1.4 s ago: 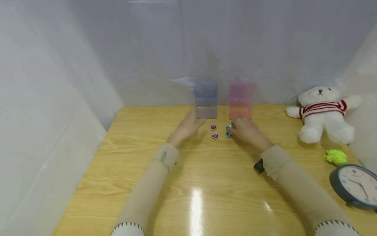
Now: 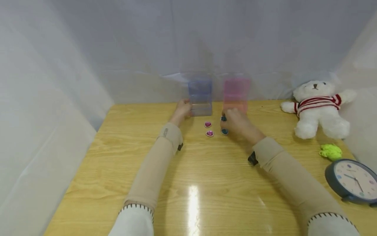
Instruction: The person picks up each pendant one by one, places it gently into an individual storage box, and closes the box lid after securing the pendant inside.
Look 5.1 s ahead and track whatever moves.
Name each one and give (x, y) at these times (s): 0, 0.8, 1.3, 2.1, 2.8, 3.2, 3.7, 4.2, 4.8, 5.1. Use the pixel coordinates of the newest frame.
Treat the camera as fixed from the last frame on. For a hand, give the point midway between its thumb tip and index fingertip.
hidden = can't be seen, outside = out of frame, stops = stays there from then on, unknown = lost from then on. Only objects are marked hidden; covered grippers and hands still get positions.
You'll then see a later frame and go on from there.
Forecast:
blue gem pendant: (224, 119) (215, 106) (205, 103) (196, 102) (194, 114) stops
right hand: (217, 121) (207, 108) (198, 104) (188, 104) (202, 96) (213, 107) (216, 123) (217, 131) stops

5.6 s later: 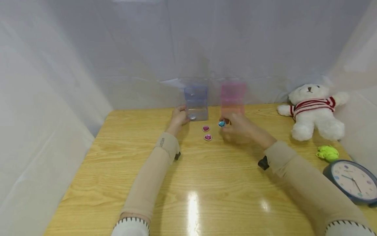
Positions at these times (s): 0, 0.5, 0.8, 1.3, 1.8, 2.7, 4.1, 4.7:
blue gem pendant: (221, 123) (215, 108) (210, 104) (205, 102) (202, 105) (202, 114) stops
left hand: (182, 110) (182, 110) (182, 109) (182, 109) (183, 109) (182, 110) (201, 121) (201, 130)
right hand: (216, 127) (210, 110) (205, 106) (200, 105) (196, 108) (198, 104) (231, 106) (232, 107)

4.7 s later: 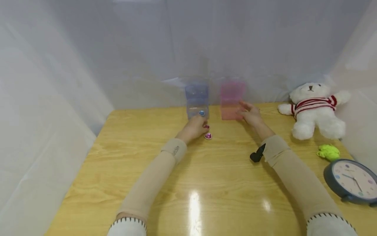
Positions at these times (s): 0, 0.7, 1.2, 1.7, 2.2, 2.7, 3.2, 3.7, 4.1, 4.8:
pink gem pendant: (207, 127) (207, 123) (214, 113) (219, 109) (218, 108) (221, 110) (226, 112) stops
pink translucent storage box: (233, 105) (233, 105) (232, 105) (229, 106) stops
left hand: (202, 129) (204, 125) (211, 114) (216, 109) (215, 109) (215, 109) (212, 100) (207, 113) (204, 130) (204, 137)
right hand: (232, 106) (232, 106) (231, 107) (227, 108) (225, 110) (224, 109) stops

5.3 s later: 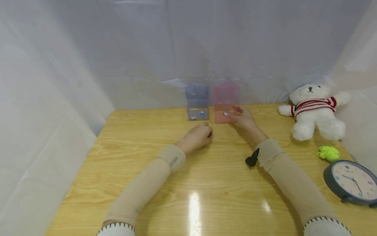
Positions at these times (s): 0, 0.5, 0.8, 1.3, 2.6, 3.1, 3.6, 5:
pink gem pendant: (210, 134) (214, 126) (219, 118) (220, 111) (220, 117) stops
left hand: (206, 136) (210, 127) (217, 118) (216, 114) (211, 105) (211, 93) (214, 97) (195, 90)
right hand: (223, 109) (224, 109) (224, 110) (224, 110) (223, 110) (230, 91) (231, 96) (220, 91)

